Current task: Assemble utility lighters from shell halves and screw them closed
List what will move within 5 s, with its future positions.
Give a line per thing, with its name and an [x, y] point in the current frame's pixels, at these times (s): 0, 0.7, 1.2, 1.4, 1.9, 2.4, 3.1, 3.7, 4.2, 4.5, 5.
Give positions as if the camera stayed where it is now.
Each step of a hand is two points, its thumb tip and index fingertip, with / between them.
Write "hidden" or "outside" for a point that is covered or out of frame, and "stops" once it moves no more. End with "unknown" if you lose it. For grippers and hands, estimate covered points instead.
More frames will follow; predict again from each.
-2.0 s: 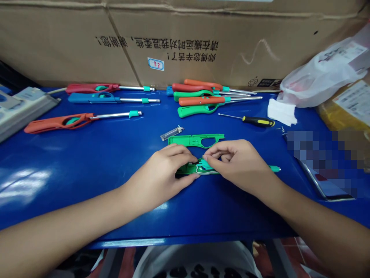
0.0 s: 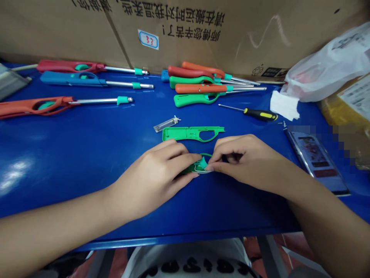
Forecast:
green lighter body with metal nozzle: [202, 164] [203, 166] [205, 164] [207, 164] [207, 164] [207, 166] [206, 164] [200, 162] [199, 158] [198, 159] [202, 157]
clear fuel tank with valve: [166, 124] [166, 124] [166, 124] [166, 124] [166, 124] [166, 124] [166, 124] [166, 124] [167, 125] [165, 124] [183, 142]
left hand: [194, 174]/[201, 161] [194, 175]/[198, 166] [198, 174]/[202, 162] [198, 176]/[203, 162] [196, 173]/[203, 166] [195, 174]/[203, 166] [194, 171]/[199, 160] [188, 154]/[193, 142] [170, 126]/[166, 124] [169, 125]/[167, 120] [184, 147]/[189, 142]
right hand: [209, 165]/[214, 171] [211, 167]/[218, 169] [212, 160]/[220, 163] [222, 162]/[224, 165] [226, 162]/[221, 168] [228, 166]/[222, 169] [226, 164]/[223, 168] [211, 167]/[207, 169] [210, 162]/[207, 167] [210, 163]/[207, 167] [215, 161]/[213, 166]

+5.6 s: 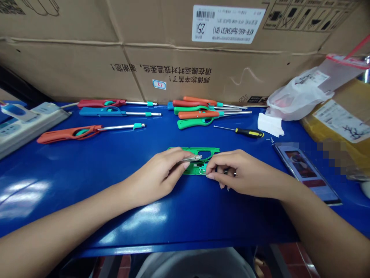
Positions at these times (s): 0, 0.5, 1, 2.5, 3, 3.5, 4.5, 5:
clear fuel tank with valve: [190, 159] [191, 169] [190, 170] [189, 170] [188, 170] [188, 170] [189, 166] [186, 168]
left hand: [191, 164]/[197, 163] [193, 175]/[200, 170] [192, 174]/[200, 169] [194, 173]/[203, 169] [194, 174]/[207, 170] [195, 174]/[207, 170] [191, 169]/[199, 164] [188, 171]/[196, 165]
right hand: [209, 175]/[209, 180] [208, 173]/[208, 179] [209, 171]/[210, 178] [208, 170]/[209, 178] [207, 170]/[207, 177] [207, 170]/[207, 177] [204, 164]/[203, 169] [209, 156]/[207, 160]

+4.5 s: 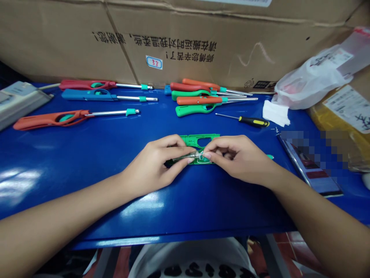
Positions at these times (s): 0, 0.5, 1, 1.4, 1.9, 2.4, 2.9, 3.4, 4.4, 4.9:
clear fuel tank with valve: [188, 157] [185, 159] [184, 159] [184, 160] [183, 161] [183, 161] [183, 162] [182, 162] [187, 161] [190, 159]
left hand: [191, 160]/[200, 154] [187, 162]/[196, 156] [187, 162]/[194, 160] [188, 162]/[192, 163] [187, 161]/[193, 160] [187, 161]/[192, 161] [186, 162]/[191, 162] [187, 162]/[192, 161] [192, 164]/[196, 158] [185, 163]/[188, 161]
right hand: [204, 155]/[203, 160] [210, 146]/[208, 150] [214, 143]/[210, 148] [209, 149]/[205, 149] [200, 157]/[200, 155] [201, 155]/[199, 154] [204, 153]/[200, 153] [200, 155]/[199, 154] [204, 154]/[204, 154] [222, 163]/[215, 149]

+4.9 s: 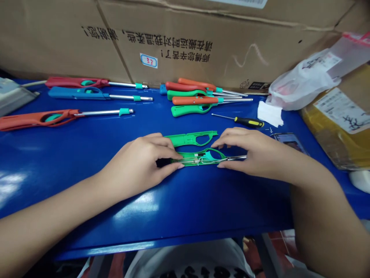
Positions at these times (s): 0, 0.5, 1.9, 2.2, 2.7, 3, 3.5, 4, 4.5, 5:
clear fuel tank with valve: [187, 161] [180, 158] hidden hidden hidden hidden [183, 160] [181, 156] stops
left hand: [181, 165]/[184, 162] [176, 162]/[177, 153] [187, 168]/[197, 164] [188, 168]/[196, 165] [188, 169]/[197, 166] [187, 168]/[196, 164] [183, 162]/[182, 163] [175, 158]/[178, 157] [172, 158]/[181, 158] [162, 144]/[174, 138]
right hand: [219, 164]/[212, 150] [210, 159]/[205, 150] [213, 162]/[200, 153] [208, 162]/[200, 153] [214, 161]/[200, 154] [218, 154]/[207, 147] [218, 155]/[219, 159] [221, 151]/[223, 157] [220, 152]/[224, 157] [219, 140]/[213, 138]

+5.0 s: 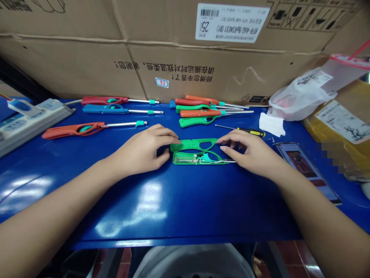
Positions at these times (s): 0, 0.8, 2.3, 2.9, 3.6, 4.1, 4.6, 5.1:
green shell half cover: [194, 144] [199, 149] [200, 158] [200, 158] [199, 158] [199, 155] [199, 158] [198, 160]
left hand: [171, 151]/[182, 146] [186, 157]/[189, 139] [186, 166]/[189, 155] [185, 165]/[190, 155] [185, 166]/[189, 156] [186, 163]/[187, 154] [188, 165]/[189, 160] [192, 168]/[193, 164]
right hand: [222, 148]/[216, 146] [216, 144]/[215, 147] [209, 165]/[205, 156] [210, 165]/[206, 156] [210, 166]/[207, 155] [213, 162]/[206, 153] [213, 163]/[211, 164] [207, 163]/[202, 160]

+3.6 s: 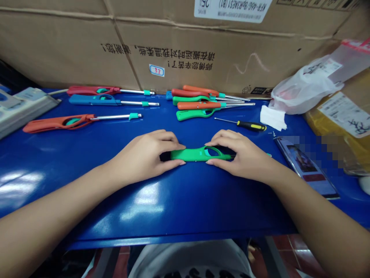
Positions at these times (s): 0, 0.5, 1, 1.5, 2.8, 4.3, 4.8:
green lighter body with metal nozzle: [202, 158] [202, 154] [203, 156] [202, 157] [203, 148] [199, 140] [200, 153]
green shell half cover: [198, 154] [197, 150] [198, 153] [197, 156] [196, 146] [193, 136] [194, 150]
left hand: [182, 161]/[187, 151] [184, 158]/[185, 149] [186, 161]/[186, 156] [190, 164]/[191, 160] [192, 155]/[196, 145] [176, 139]/[187, 133] [189, 162]/[191, 147]
right hand: [209, 161]/[205, 150] [212, 157]/[205, 148] [212, 159]/[210, 159] [206, 159]/[201, 155] [209, 154]/[200, 142] [215, 146]/[211, 138] [208, 154]/[210, 153]

